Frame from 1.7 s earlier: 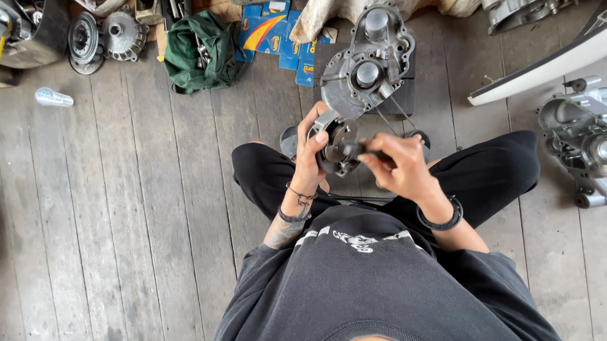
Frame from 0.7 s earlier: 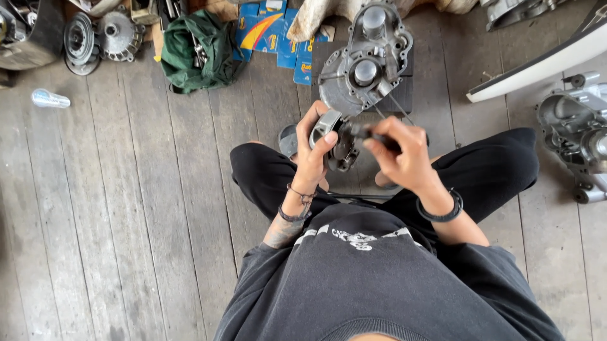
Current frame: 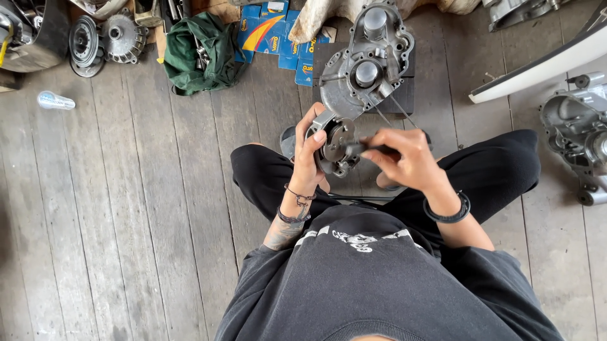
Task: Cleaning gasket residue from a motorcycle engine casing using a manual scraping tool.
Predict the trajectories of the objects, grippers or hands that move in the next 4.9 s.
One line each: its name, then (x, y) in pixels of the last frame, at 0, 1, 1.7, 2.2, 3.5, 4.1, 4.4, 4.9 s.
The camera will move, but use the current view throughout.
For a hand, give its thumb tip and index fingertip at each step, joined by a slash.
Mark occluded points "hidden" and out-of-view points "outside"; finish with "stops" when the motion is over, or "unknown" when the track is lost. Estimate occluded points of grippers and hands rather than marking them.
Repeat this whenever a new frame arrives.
grey metal engine part with round plate: (333, 144) (337, 148) (338, 147) (337, 153) (333, 142) (325, 129) (322, 133) (320, 131)
dark-handled wire brush: (376, 150) (369, 166) (368, 168) (372, 163) (374, 159) (376, 159) (381, 158) (375, 163)
left hand: (326, 128)/(327, 110) (334, 125)/(328, 105) (343, 139)/(341, 134) (332, 127)/(331, 112) (315, 117)/(321, 96) (299, 112)/(322, 106) (311, 126)/(309, 103) (308, 126)/(309, 112)
right hand: (362, 150)/(371, 154) (354, 167)/(361, 168) (354, 173)/(360, 173) (361, 163)/(368, 164) stops

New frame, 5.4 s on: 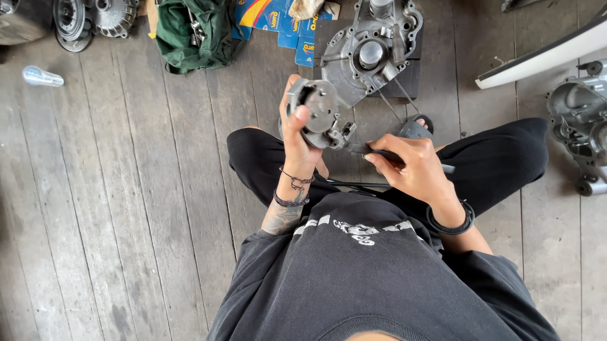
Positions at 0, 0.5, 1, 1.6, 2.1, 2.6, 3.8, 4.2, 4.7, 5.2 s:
grey metal engine part with round plate: (316, 114) (312, 119) (316, 120) (324, 149) (338, 154) (339, 147) (327, 145) (325, 144) (317, 123) (364, 110)
dark-handled wire brush: (381, 154) (376, 152) (378, 149) (380, 143) (386, 142) (385, 131) (381, 123) (381, 136) (370, 162) (407, 133)
left hand: (303, 113)/(305, 99) (304, 124)/(297, 114) (320, 130)/(301, 115) (355, 178)/(330, 135) (367, 174)/(345, 142) (365, 166)/(343, 137) (348, 167)/(329, 132) (331, 169)/(324, 131) (287, 106)/(324, 88) (331, 102)/(354, 92)
right hand: (373, 153)/(373, 153) (365, 150)/(367, 150) (365, 148)/(368, 147) (368, 138)/(365, 134) (369, 136)/(365, 136) (367, 125)/(365, 119) (363, 121)/(365, 118) (370, 137)/(369, 134) (356, 167)/(359, 160) (397, 140)/(400, 124)

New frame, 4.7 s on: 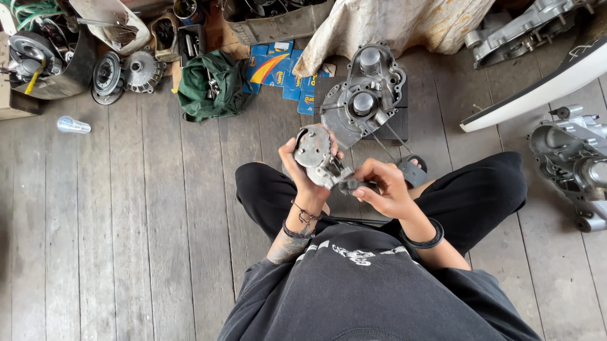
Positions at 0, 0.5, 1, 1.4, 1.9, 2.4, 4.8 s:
grey metal engine part with round plate: (318, 155) (358, 146) (368, 156) (350, 136) (348, 101) (341, 107) (340, 60)
dark-handled wire brush: (364, 187) (394, 161) (406, 131) (399, 134) (390, 106) (374, 96) (357, 54)
left hand: (292, 141)/(323, 127) (330, 139)/(349, 131) (380, 189)/(376, 130) (371, 152)/(366, 115) (361, 106)/(359, 85) (345, 112)/(354, 100) (344, 60)/(353, 51)
right hand: (352, 191)/(355, 186) (386, 166)/(388, 154) (409, 139)/(407, 141) (390, 125)/(390, 126) (379, 117)/(384, 119) (364, 100)/(372, 104) unknown

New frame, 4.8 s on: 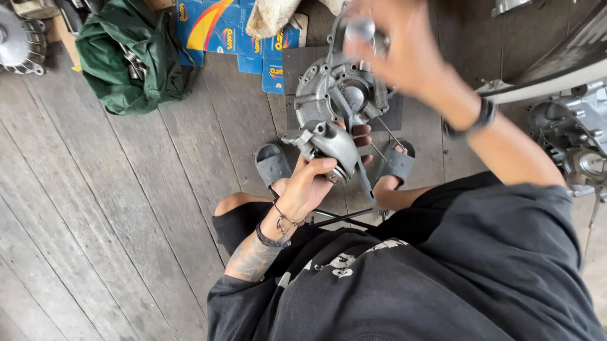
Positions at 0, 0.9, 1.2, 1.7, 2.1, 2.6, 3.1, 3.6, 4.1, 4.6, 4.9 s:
grey metal engine part with round plate: (328, 150) (345, 142) (337, 134) (337, 122) (342, 127) (346, 165) (369, 284) outside outside outside outside
dark-handled wire brush: (355, 142) (398, 146) (391, 138) (381, 142) (384, 145) (404, 175) (415, 296) (403, 333) (434, 336) (406, 329) (393, 322)
left hand: (336, 160)/(346, 126) (361, 138)/(334, 123) (348, 134)/(342, 118) (347, 125)/(345, 105) (331, 119)/(351, 109) (317, 146)/(350, 141) (389, 305)/(379, 253) outside/(337, 327) outside/(390, 329) outside/(375, 316) outside/(353, 313)

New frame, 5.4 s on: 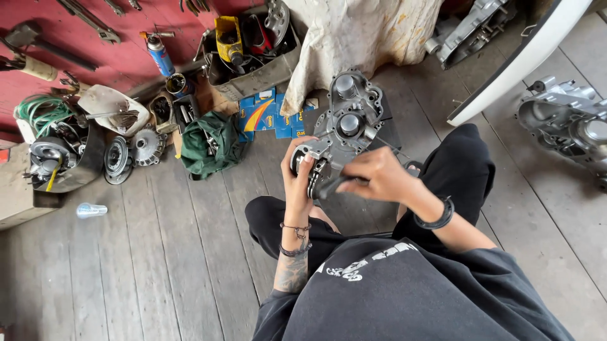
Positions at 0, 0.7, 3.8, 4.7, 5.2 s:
grey metal engine part with round plate: (312, 165) (363, 140) (326, 113) (353, 151) (330, 130)
dark-handled wire brush: (349, 180) (384, 175) (341, 97) (366, 152) (342, 113)
left hand: (313, 151)/(317, 143) (367, 123)/(371, 117) (316, 102)/(341, 98) (340, 129)/(363, 126) (319, 113)/(341, 110)
right hand: (340, 183)/(351, 179) (375, 174)/(383, 172) unknown

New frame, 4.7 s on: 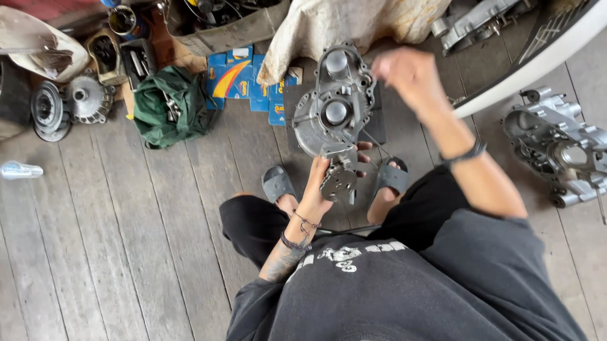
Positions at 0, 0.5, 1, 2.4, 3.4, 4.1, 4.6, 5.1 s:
grey metal engine part with round plate: (339, 176) (314, 137) (318, 119) (316, 177) (369, 272) outside outside outside
dark-handled wire brush: (354, 180) (330, 118) (335, 105) (340, 204) (399, 277) (425, 336) outside (445, 338)
left hand: (327, 149)/(354, 146) (303, 114)/(329, 112) (311, 98)/(336, 99) (303, 156)/(319, 149) (362, 265)/(386, 245) outside/(405, 340) outside outside/(397, 326)

